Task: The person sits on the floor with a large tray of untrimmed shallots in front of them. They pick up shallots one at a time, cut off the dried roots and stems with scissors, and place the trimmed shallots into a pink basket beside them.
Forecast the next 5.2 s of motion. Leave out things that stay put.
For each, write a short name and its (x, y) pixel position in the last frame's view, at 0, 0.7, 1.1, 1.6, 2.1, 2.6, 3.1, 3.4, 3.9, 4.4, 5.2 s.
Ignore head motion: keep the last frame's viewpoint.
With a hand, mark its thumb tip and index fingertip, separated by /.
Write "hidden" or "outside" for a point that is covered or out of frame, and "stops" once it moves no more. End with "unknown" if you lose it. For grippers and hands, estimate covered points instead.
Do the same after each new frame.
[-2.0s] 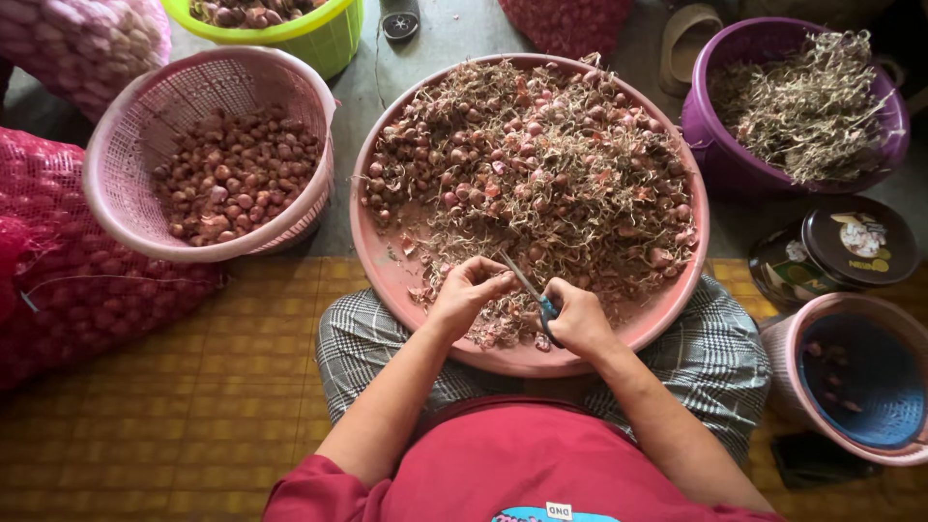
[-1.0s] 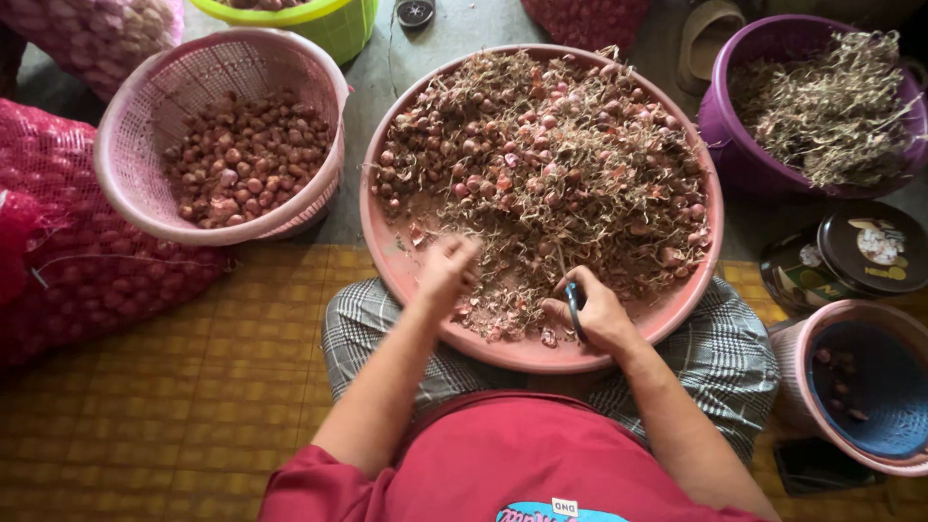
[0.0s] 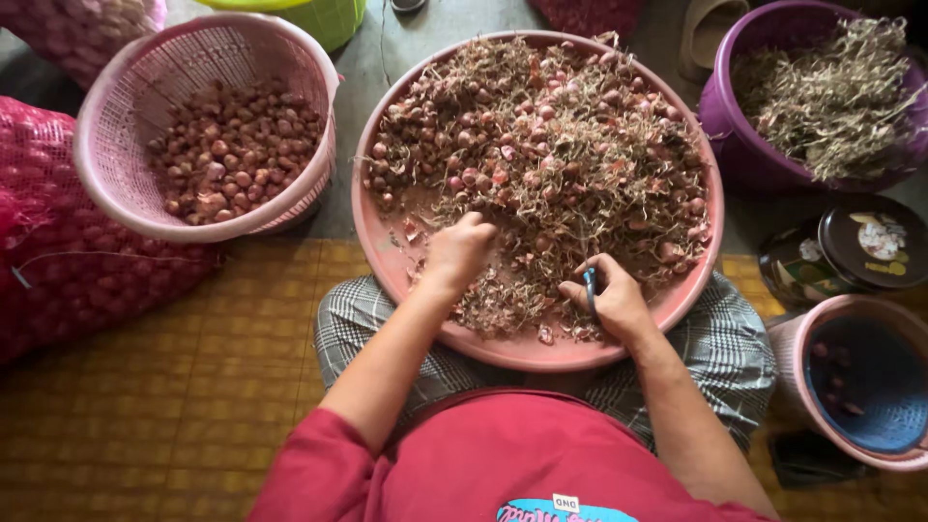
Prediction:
blue-handled scissors: (589, 276) (530, 328) (528, 326) (495, 342) (518, 329) (498, 354) (501, 356) (488, 370) (704, 423) (550, 356) (526, 354)
small red shallot: hidden (509, 327) (500, 328) (488, 338) (491, 336) (477, 345) (480, 358) (476, 365) hidden hidden hidden
left hand: (484, 243)/(484, 242) (513, 326)/(507, 327) (503, 325)/(494, 318) (503, 339)/(504, 334) (495, 338)/(498, 339) (483, 348)/(488, 342) (477, 356)/(480, 352) (474, 364)/(472, 368) (458, 345)/(465, 337) (386, 302)/(369, 271) (459, 334)/(457, 337)
right hand: (562, 290)/(577, 279) (503, 334)/(514, 312) (507, 327)/(523, 307) (504, 350)/(495, 328) (507, 329)/(514, 319) (494, 375)/(506, 357) (481, 368)/(492, 347) (473, 377)/(479, 360) (690, 406)/(712, 409) (529, 363)/(548, 338) (507, 361)/(519, 342)

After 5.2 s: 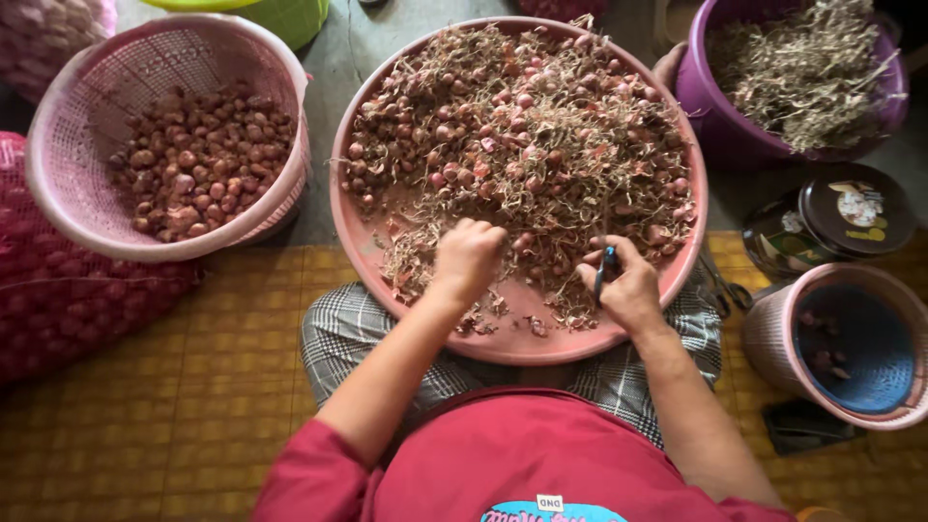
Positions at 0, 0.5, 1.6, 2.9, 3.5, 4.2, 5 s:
blue-handled scissors: (608, 255) (563, 259) (545, 299) (546, 300) (574, 283) (546, 299) (552, 278)
small red shallot: (506, 239) (523, 263) (499, 260) (495, 265) hidden hidden hidden
small red shallot: hidden hidden hidden hidden (523, 256) (509, 274) hidden
left hand: (502, 238)/(500, 242) (519, 262)/(515, 254) (505, 267)/(497, 250) (489, 265)/(481, 257) (519, 259)/(522, 248) (512, 270)/(511, 267) (443, 186)/(439, 190)
right hand: (579, 269)/(594, 241) (534, 275)/(543, 246) (529, 325)/(551, 302) (520, 310)/(541, 299) (545, 291)/(560, 279) (518, 316)/(537, 300) (523, 293)/(539, 268)

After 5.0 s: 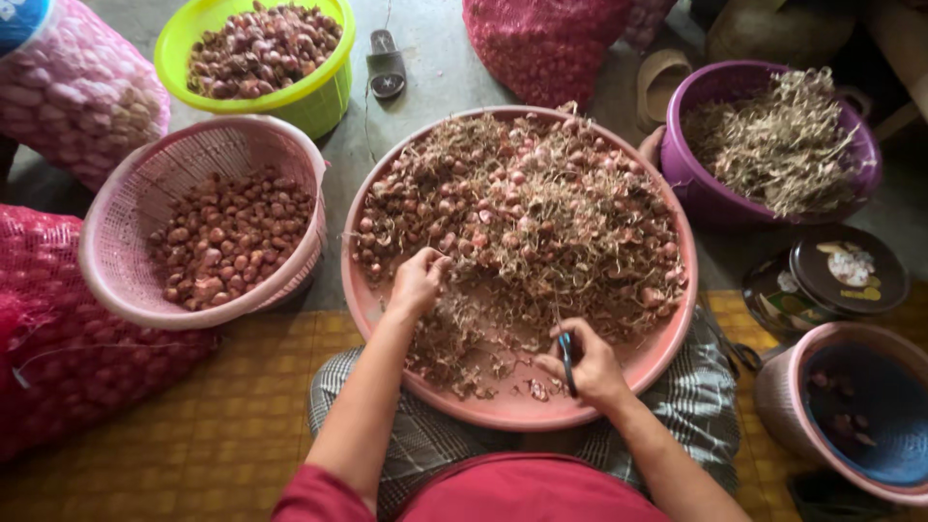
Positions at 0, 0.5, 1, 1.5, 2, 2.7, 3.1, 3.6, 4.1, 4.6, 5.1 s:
blue-handled scissors: (564, 342) (555, 333) (562, 337) (545, 386) (558, 369) (523, 333) (549, 343) (546, 346) (547, 350) (552, 387) (565, 367)
small red shallot: (444, 260) (522, 341) (519, 349) (514, 359) hidden hidden hidden hidden hidden hidden hidden
small red shallot: hidden hidden hidden hidden (450, 277) (504, 331) (520, 346) (518, 343) (527, 349) (520, 351) (534, 367)
left hand: (456, 255)/(452, 259) (526, 342)/(529, 338) (533, 341)/(533, 334) (525, 362)/(519, 348) (458, 272)/(452, 275) (498, 330)/(499, 332) (515, 346)/(514, 341) (511, 342)/(513, 341) (517, 349)/(521, 341) (517, 354)/(514, 344) (528, 368)/(528, 364)
right hand: (536, 358)/(550, 333) (517, 339)/(532, 313) (527, 338)/(546, 313) (516, 404)/(540, 381) (528, 378)/(544, 361) (496, 348)/(509, 312) (518, 357)/(531, 321) (526, 355)/(532, 325) (522, 355)/(533, 329) (527, 403)/(541, 390) (537, 391)/(551, 353)

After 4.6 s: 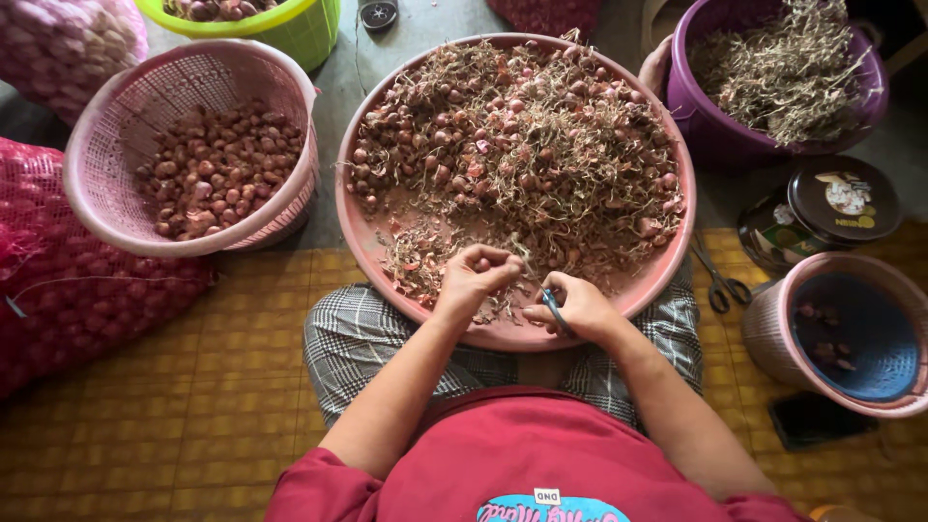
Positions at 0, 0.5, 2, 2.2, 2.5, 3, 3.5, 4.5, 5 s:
blue-handled scissors: (548, 296) (562, 269) (563, 286) (554, 286) (560, 285) (573, 276) (548, 272) (542, 271) (545, 259)
small red shallot: (516, 262) (531, 274) (516, 248) (520, 265) (522, 262) hidden hidden hidden hidden
small red shallot: hidden hidden hidden hidden hidden hidden (462, 206) (474, 210) (527, 259)
left hand: (513, 265)/(511, 257) (524, 277)/(524, 276) (521, 252)/(519, 244) (530, 266)/(527, 261) (529, 266)/(529, 262) (391, 133)/(394, 117) (474, 206)/(465, 194) (477, 207)/(486, 197) (517, 260)/(511, 267)
right hand: (523, 311)/(537, 301) (533, 294)/(548, 256) (548, 312)/(570, 287) (538, 311)/(559, 288) (535, 305)/(554, 287) (545, 291)/(561, 276) (523, 293)/(543, 272) (513, 282)/(528, 275) (518, 273)/(529, 243)

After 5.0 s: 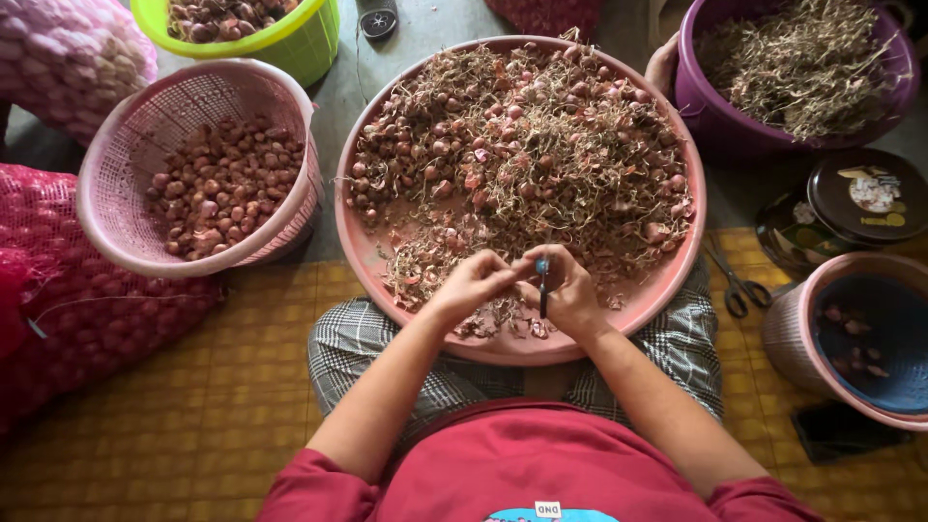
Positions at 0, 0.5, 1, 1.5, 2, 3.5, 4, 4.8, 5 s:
blue-handled scissors: (542, 268) (553, 274) (556, 272) (547, 304) (562, 286) (542, 301) (551, 285) (563, 274) (583, 261)
small red shallot: (525, 268) (508, 279) (525, 287) (513, 281) hidden hidden hidden hidden hidden
small red shallot: hidden hidden hidden hidden hidden hidden (436, 177) (532, 283) (526, 280)
left hand: (516, 269)/(510, 276) (513, 278)/(509, 267) (527, 290)/(531, 284) (521, 279)/(531, 287) (372, 182)/(339, 164) (512, 271)/(516, 266) (451, 178)/(451, 164) (533, 283)/(533, 274) (529, 280)/(525, 274)
right hand: (515, 284)/(526, 252) (528, 290)/(545, 260) (533, 286)/(550, 259) (530, 325)/(545, 311) (536, 305)/(554, 286) (518, 319)/(538, 304) (523, 301)/(541, 285) (534, 279)/(548, 259) (552, 266)/(572, 247)

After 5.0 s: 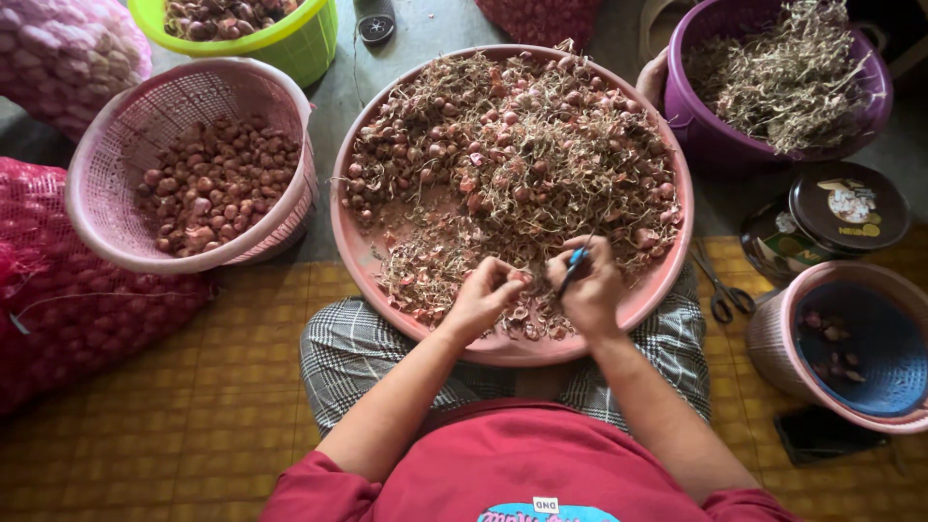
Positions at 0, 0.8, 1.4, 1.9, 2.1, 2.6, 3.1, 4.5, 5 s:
blue-handled scissors: (576, 258) (545, 298) (553, 293) (610, 254) (604, 264) (560, 266) (550, 292) (576, 291) (608, 263)
small red shallot: hidden hidden hidden hidden hidden (503, 263) (534, 293) hidden hidden
left hand: (522, 277)/(517, 272) (517, 279)/(521, 277) (502, 267)/(510, 265) (474, 246)/(490, 225) (537, 329)/(548, 287) (509, 282)/(508, 272) (525, 293)/(528, 287) (528, 278)/(525, 271) (532, 270)/(532, 262)
right hand: (545, 262)/(565, 245) (527, 324)/(550, 303) (529, 313)/(552, 289) (576, 259)/(595, 246) (576, 267)/(592, 252) (562, 275)/(562, 249) (521, 306)/(535, 271) (534, 295)/(566, 279) (574, 275)/(596, 259)

